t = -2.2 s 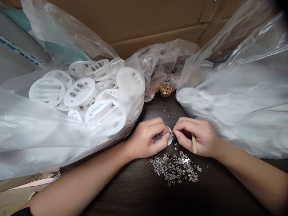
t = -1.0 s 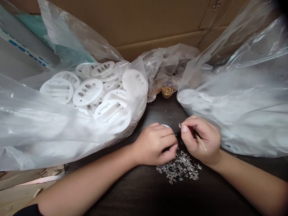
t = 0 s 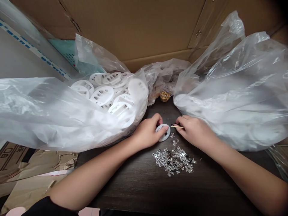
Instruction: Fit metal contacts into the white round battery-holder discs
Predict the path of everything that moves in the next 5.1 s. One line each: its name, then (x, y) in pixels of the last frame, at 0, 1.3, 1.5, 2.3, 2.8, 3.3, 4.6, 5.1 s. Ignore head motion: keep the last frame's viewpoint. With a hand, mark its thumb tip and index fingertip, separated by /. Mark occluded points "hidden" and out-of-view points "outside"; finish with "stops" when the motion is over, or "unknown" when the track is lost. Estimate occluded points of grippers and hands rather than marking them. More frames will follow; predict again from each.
thin wooden stick: (178, 127) (185, 138) (183, 139) (176, 141) (174, 141) (173, 143) (183, 137) (184, 140)
left hand: (169, 128)/(161, 126) (157, 113)/(168, 131) (156, 112)/(171, 131) (155, 114)/(168, 130) stops
right hand: (177, 125)/(178, 126) (169, 129)/(161, 127) (169, 129)/(162, 128) (166, 129)/(164, 126) (165, 131)/(163, 127) (165, 130)/(162, 126) (167, 128)/(162, 124) (168, 131)/(161, 128)

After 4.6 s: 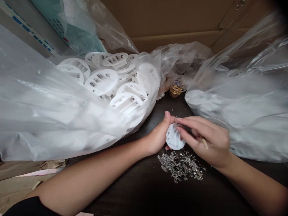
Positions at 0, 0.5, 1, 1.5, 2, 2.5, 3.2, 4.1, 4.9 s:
thin wooden stick: (205, 143) (205, 148) (205, 148) (198, 149) (248, 122) (201, 106) (202, 107) (203, 105) (228, 101)
left hand: (170, 110)/(180, 132) (170, 111)/(180, 131) (169, 111)/(181, 131) (168, 113)/(179, 133) (165, 109)/(183, 129) (160, 108)/(185, 123) (162, 108)/(184, 127) (163, 110)/(179, 138) (162, 109)/(179, 114)
right hand: (181, 129)/(177, 124) (180, 132)/(175, 130) (180, 132)/(179, 132) (178, 133)/(176, 132) (223, 105)/(214, 131) (189, 90)/(192, 119) (187, 95)/(194, 117) (189, 96)/(196, 116) (201, 89)/(209, 120)

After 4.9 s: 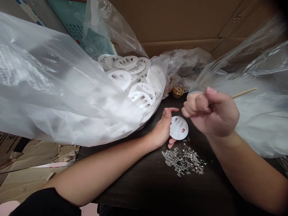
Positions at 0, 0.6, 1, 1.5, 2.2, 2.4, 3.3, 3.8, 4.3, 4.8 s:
white round battery-holder disc: (179, 128) (180, 130) (180, 132) (179, 133) (181, 133) (177, 125) (176, 125) (178, 127) stops
thin wooden stick: (227, 98) (193, 116) (190, 125) (191, 124) (191, 120) (212, 130) (178, 161) (178, 157) (179, 155) (176, 159)
left hand: (168, 107)/(182, 113) (172, 109)/(181, 112) (179, 113)/(179, 112) (183, 116)/(180, 114) (189, 119)/(182, 114) (186, 116)/(175, 116) (181, 112)/(170, 121) (183, 114)/(172, 122) stops
right hand: (205, 88)/(211, 115) (179, 121)/(181, 123) (181, 123)/(179, 125) (183, 123)/(180, 126) (184, 124)/(182, 125) (195, 134)/(192, 130) (176, 156)/(174, 149) (179, 152)/(176, 154) (177, 150)/(173, 148) (175, 152)/(171, 150)

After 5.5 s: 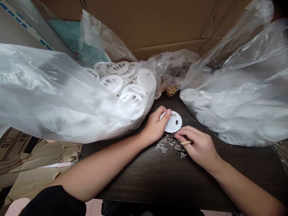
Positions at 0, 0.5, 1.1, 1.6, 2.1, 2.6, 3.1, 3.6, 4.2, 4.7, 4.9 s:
white round battery-holder disc: (171, 122) (172, 120) (172, 120) (174, 127) (170, 119) (170, 118) (171, 118) (171, 119) (172, 119) (173, 121) (173, 122)
thin wooden stick: (186, 143) (180, 154) (201, 159) (218, 141) (194, 133) (182, 147) (187, 142) (191, 140) (201, 137) (215, 133) (223, 135)
left hand: (172, 110)/(168, 118) (171, 109)/(167, 117) (167, 108)/(167, 119) (174, 112)/(166, 123) (167, 107)/(162, 117) (167, 106)/(163, 116) (168, 106)/(163, 116) (167, 107)/(164, 116) (168, 107)/(164, 118) (170, 108)/(164, 119) (170, 109)/(164, 120)
right hand: (178, 137)/(176, 136) (180, 153)/(177, 149) (183, 147)/(181, 146) (193, 131)/(191, 128) (188, 130)/(184, 128) (183, 146)/(176, 141) (183, 140)/(180, 141) (185, 137)/(186, 140) (187, 134)/(181, 134) (196, 133)/(192, 132) (202, 132)/(199, 133)

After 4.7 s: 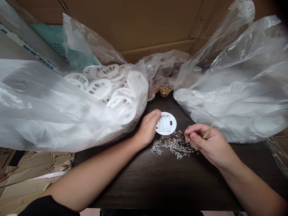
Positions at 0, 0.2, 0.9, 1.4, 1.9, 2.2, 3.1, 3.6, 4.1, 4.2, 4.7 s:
thin wooden stick: (207, 133) (214, 136) (213, 129) (189, 117) (185, 123) (181, 128) (174, 132) (177, 118) (181, 96) (182, 97) (181, 101)
small silver metal contact: (187, 139) (191, 140) (186, 129) (167, 118) (166, 118) (166, 119) (164, 120) (164, 117) (164, 118) (164, 118) hidden
left hand: (163, 111)/(157, 122) (162, 112)/(157, 122) (163, 112)/(158, 123) (161, 112)/(158, 123) (162, 112)/(158, 124) (162, 112)/(159, 125) (159, 111)/(158, 123) (157, 108)/(169, 117) (157, 109)/(167, 120) stops
right hand: (189, 135)/(186, 133) (194, 134)/(192, 135) (188, 131)/(189, 126) (170, 118)/(169, 117) (170, 120)/(167, 116) (171, 122)/(167, 117) (169, 123)/(165, 118) (166, 113)/(165, 110) (175, 81)/(175, 105) (176, 83)/(177, 106) (174, 90)/(176, 108)

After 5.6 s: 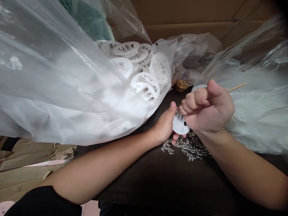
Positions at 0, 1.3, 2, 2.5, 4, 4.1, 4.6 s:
thin wooden stick: (220, 94) (213, 99) (218, 91) (242, 86) (199, 114) (195, 117) (190, 112)
left hand: (175, 102)/(187, 123) (175, 101)/(187, 111) (175, 101)/(187, 115) (175, 100)/(191, 119) (183, 104)/(188, 107) (183, 105)/(188, 107) (184, 108)/(187, 103)
right hand: (208, 82)/(208, 105) (196, 88)/(201, 109) (206, 82)/(210, 103) (232, 64)/(229, 101) (186, 115)/(192, 122) (187, 117)/(192, 123) (185, 117)/(185, 123)

